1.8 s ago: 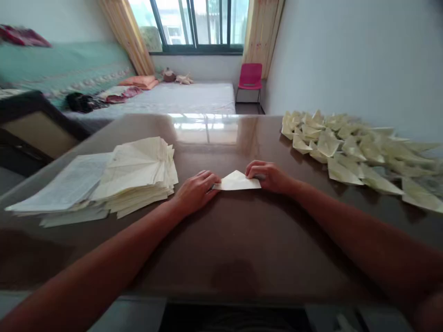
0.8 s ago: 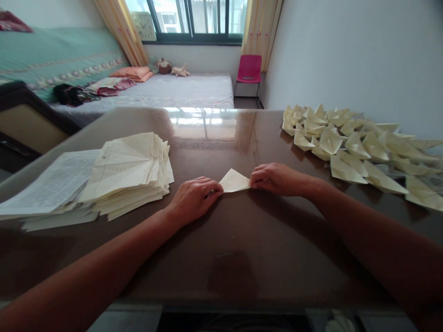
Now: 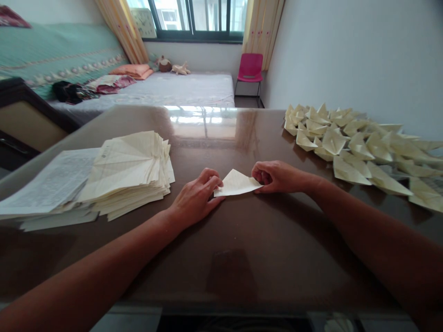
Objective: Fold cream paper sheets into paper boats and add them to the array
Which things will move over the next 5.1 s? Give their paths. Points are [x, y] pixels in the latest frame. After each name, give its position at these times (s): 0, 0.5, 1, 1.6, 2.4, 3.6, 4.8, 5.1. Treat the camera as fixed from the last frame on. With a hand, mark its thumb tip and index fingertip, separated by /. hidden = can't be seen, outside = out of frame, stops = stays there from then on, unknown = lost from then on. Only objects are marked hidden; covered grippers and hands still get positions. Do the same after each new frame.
left hand: [223, 197]/[221, 189] [221, 186]/[221, 190] [222, 182]/[220, 184] [229, 192]/[238, 186] [229, 196]/[240, 187] [223, 197]/[231, 189] [227, 192]/[234, 175] [228, 191]/[234, 173]
right hand: [258, 193]/[257, 182] [253, 181]/[254, 185] [251, 182]/[257, 184] [251, 181]/[258, 184] [254, 196]/[248, 192] [260, 182]/[260, 184] [247, 192]/[246, 192] [247, 193]/[246, 192]

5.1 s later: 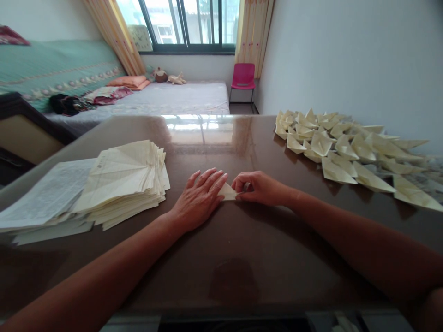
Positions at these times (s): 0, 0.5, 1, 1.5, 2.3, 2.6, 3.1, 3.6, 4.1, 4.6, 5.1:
folded cream paper sheet: [227, 192] [224, 191] [224, 192] [221, 185] [228, 173] [227, 179] [226, 175] [225, 176] [224, 174] [224, 175] [225, 179]
left hand: [222, 196]/[227, 178] [223, 195]/[221, 189] [221, 192]/[220, 188] [219, 189]/[216, 171] [205, 171]/[213, 176] [215, 187]/[217, 185] [210, 188]/[210, 180] [210, 178]/[204, 178] [212, 180]/[211, 177] [211, 180]/[210, 183] [214, 182]/[209, 188]
right hand: [240, 197]/[239, 196] [238, 192]/[237, 191] [237, 191]/[231, 193] [238, 187]/[241, 191] [243, 178]/[245, 182] [243, 181]/[245, 184] [242, 181]/[245, 185] [241, 182]/[244, 185] [238, 180]/[242, 184] [240, 179]/[246, 184] [238, 181]/[254, 186]

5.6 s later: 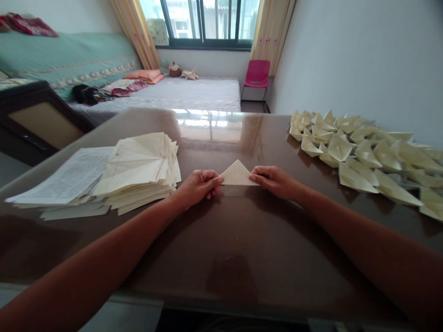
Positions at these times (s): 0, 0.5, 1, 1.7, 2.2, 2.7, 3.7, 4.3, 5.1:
folded cream paper sheet: [237, 174] [236, 176] [235, 178] [236, 190] [237, 195] [240, 199] [243, 199] [243, 199] [242, 204]
left hand: [227, 179]/[219, 190] [224, 179]/[214, 194] [227, 178]/[217, 196] [237, 194]/[230, 188] [232, 195]/[235, 185] [229, 195]/[233, 189] [233, 208]/[235, 205] [234, 209]/[235, 210] [236, 209]/[233, 211]
right hand: [250, 177]/[257, 185] [250, 179]/[268, 185] [245, 188]/[241, 165] [240, 207]/[232, 179] [242, 197]/[233, 182] [246, 193]/[238, 183] [260, 198]/[248, 199] [250, 197]/[244, 195] [245, 209]/[229, 192]

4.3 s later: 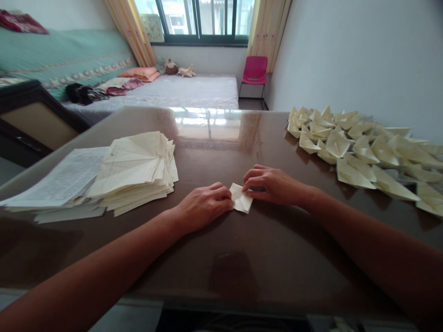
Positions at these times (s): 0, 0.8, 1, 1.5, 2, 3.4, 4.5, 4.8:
left hand: [232, 208]/[232, 209] [234, 208]/[231, 210] [232, 208]/[235, 205] [230, 208]/[233, 204] [231, 212]/[234, 210] [230, 204]/[231, 200] stops
right hand: [248, 195]/[241, 193] [243, 208]/[226, 190] [245, 210]/[233, 188] [252, 205]/[245, 198] [254, 215]/[257, 217] [253, 198]/[238, 192] [245, 200]/[237, 190] [249, 210]/[246, 199]

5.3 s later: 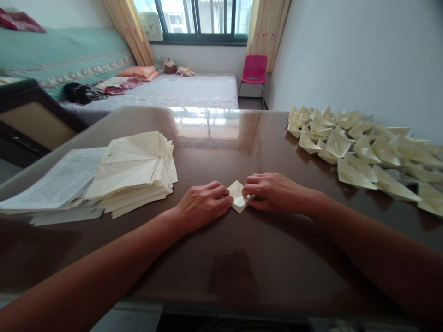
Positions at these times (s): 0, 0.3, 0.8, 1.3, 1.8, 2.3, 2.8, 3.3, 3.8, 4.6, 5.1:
left hand: [231, 205]/[233, 203] [227, 192]/[229, 193] [229, 188]/[228, 186] [233, 201]/[239, 196] [231, 203]/[237, 197] [226, 201]/[229, 197] [226, 200]/[229, 198] [226, 202]/[233, 200] [226, 195]/[236, 188] [226, 192]/[232, 182] [228, 203]/[224, 206]
right hand: [251, 200]/[252, 200] [248, 192]/[250, 195] [245, 190]/[246, 187] [246, 190]/[246, 188] [252, 202]/[245, 198] [260, 203]/[257, 205] [253, 207]/[248, 207] [243, 195]/[250, 193] [244, 188]/[242, 187] [247, 188]/[243, 188] [245, 203]/[243, 202]

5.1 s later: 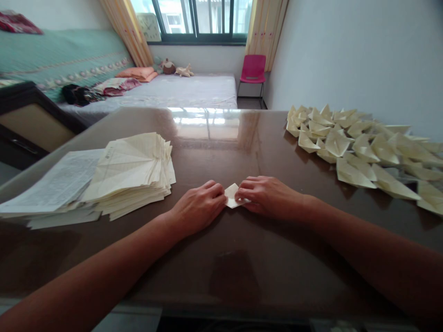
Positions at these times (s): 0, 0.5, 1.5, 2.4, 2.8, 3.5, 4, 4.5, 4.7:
left hand: [226, 204]/[223, 207] [225, 195]/[226, 196] [229, 196]/[235, 190] [224, 205]/[228, 198] [218, 204]/[220, 202] [218, 204]/[219, 204] [216, 202]/[215, 205] [217, 202]/[217, 205] [218, 198]/[216, 201]
right hand: [243, 203]/[241, 203] [241, 195]/[245, 200] [236, 190]/[245, 189] [257, 210]/[250, 209] [260, 212]/[255, 215] [235, 216]/[227, 198] [238, 206]/[227, 193] [237, 203]/[230, 196] [237, 201]/[231, 194]

